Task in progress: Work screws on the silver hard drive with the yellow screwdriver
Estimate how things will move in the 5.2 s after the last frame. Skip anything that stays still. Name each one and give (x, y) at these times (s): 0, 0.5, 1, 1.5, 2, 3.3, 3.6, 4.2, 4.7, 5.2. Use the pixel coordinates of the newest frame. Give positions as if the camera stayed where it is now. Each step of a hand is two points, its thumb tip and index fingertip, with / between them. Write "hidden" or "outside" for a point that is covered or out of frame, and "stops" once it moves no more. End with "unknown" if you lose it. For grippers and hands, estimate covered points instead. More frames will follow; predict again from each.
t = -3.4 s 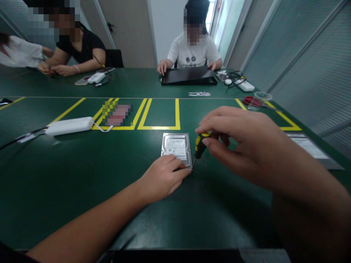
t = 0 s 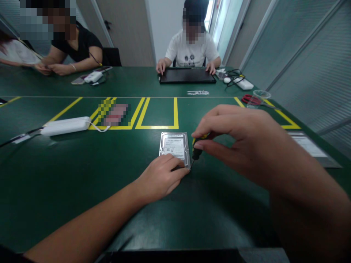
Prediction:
right hand: (200, 142)/(197, 143) (209, 143)/(196, 145) (200, 145)/(198, 145) (207, 142)/(199, 144) (207, 139)/(199, 139) (201, 142)/(198, 140) (199, 143)/(200, 140) (196, 148)/(196, 141) (194, 147)/(184, 141) (194, 149)/(185, 140)

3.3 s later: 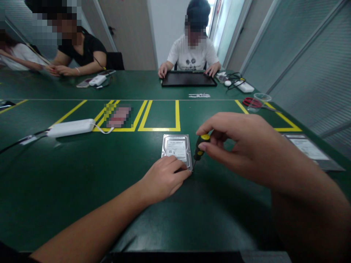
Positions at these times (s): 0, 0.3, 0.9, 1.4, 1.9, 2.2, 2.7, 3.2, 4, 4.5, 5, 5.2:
yellow and black screwdriver: (200, 150) (200, 151) (198, 150) (196, 150) (197, 150) (196, 149) (195, 146) (200, 145) (204, 144) (205, 148) (195, 146) (194, 145)
right hand: (205, 144)/(202, 142) (203, 145)/(204, 142) (200, 150)/(200, 143) (198, 149)/(188, 143) (197, 151)/(189, 143) (196, 154)/(188, 142) (193, 154)/(192, 147) unknown

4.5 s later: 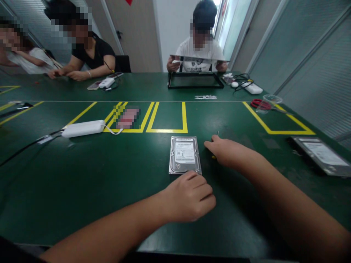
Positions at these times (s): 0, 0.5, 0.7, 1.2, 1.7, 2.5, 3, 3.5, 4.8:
yellow and black screwdriver: (216, 151) (206, 149) (205, 147) (202, 144) (198, 140) stops
silver hard drive: (185, 154) (185, 154) (185, 154) (185, 154) (184, 154) (179, 160) (179, 160) (178, 159) (177, 156)
left hand: (211, 200)/(209, 200) (221, 234)/(209, 225) (223, 235)/(210, 225) (223, 236)/(208, 226) (223, 237)/(209, 225) (222, 234)/(209, 224) (222, 233)/(208, 227) (222, 233)/(211, 224) (223, 233)/(211, 223)
right hand: (218, 153)/(209, 150) (210, 144)/(208, 146) (199, 142)/(200, 142) (170, 144)/(179, 131) (161, 156)/(170, 129) (163, 174)/(157, 140) (161, 177)/(173, 144) (165, 171)/(172, 144) (167, 167)/(170, 138)

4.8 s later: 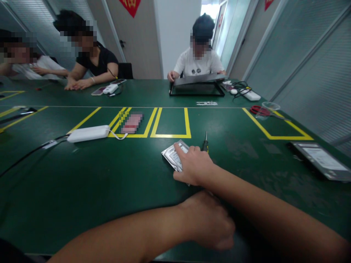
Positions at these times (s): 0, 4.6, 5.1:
silver hard drive: (183, 161) (289, 129) (289, 129)
silver hard drive: (322, 159) hidden (311, 156)
left hand: (233, 238)/(220, 229) (231, 235)/(221, 228) (245, 239)/(233, 233)

